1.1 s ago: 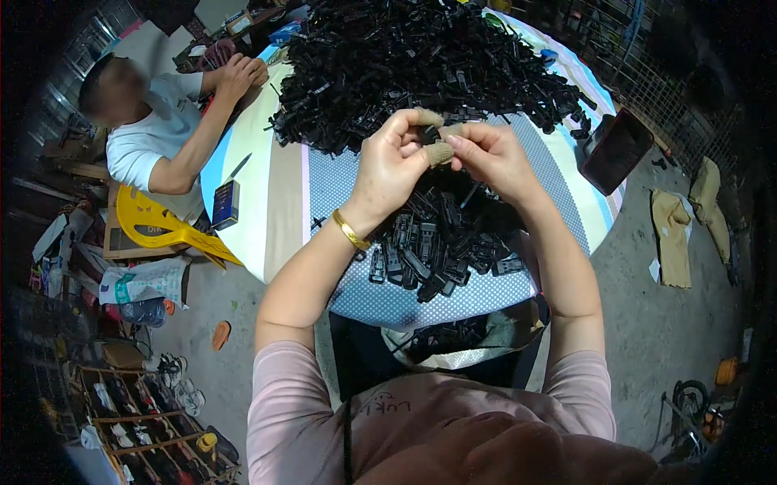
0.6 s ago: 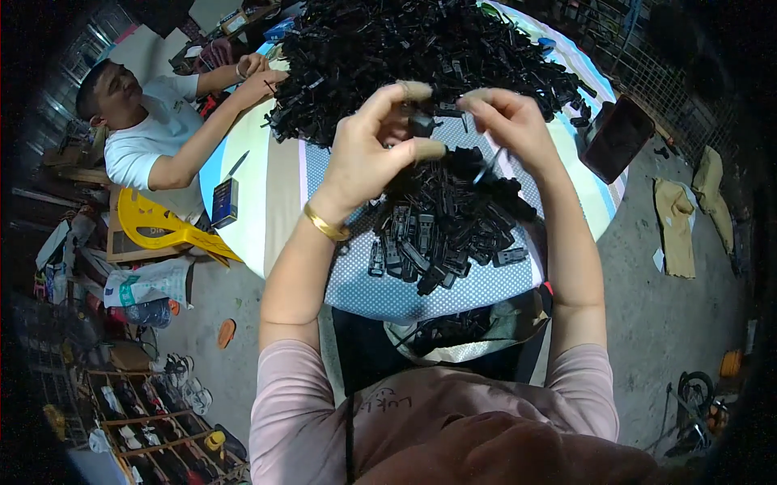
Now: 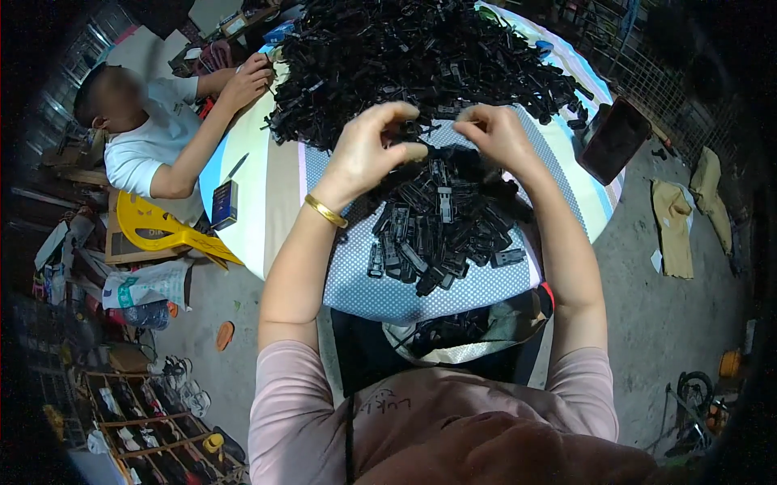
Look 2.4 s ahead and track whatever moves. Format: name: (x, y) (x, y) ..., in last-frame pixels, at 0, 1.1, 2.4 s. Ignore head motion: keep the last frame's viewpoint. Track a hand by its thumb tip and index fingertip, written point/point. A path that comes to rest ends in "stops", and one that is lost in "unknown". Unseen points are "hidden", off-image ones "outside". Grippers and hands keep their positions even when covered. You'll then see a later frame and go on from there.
black plastic clip: (407, 129) (425, 119) (396, 107)
left hand: (415, 148)/(411, 115) (441, 148)/(421, 91) (399, 104)/(394, 79)
right hand: (453, 133)/(458, 128) (442, 127)/(441, 133) (440, 132)/(438, 123)

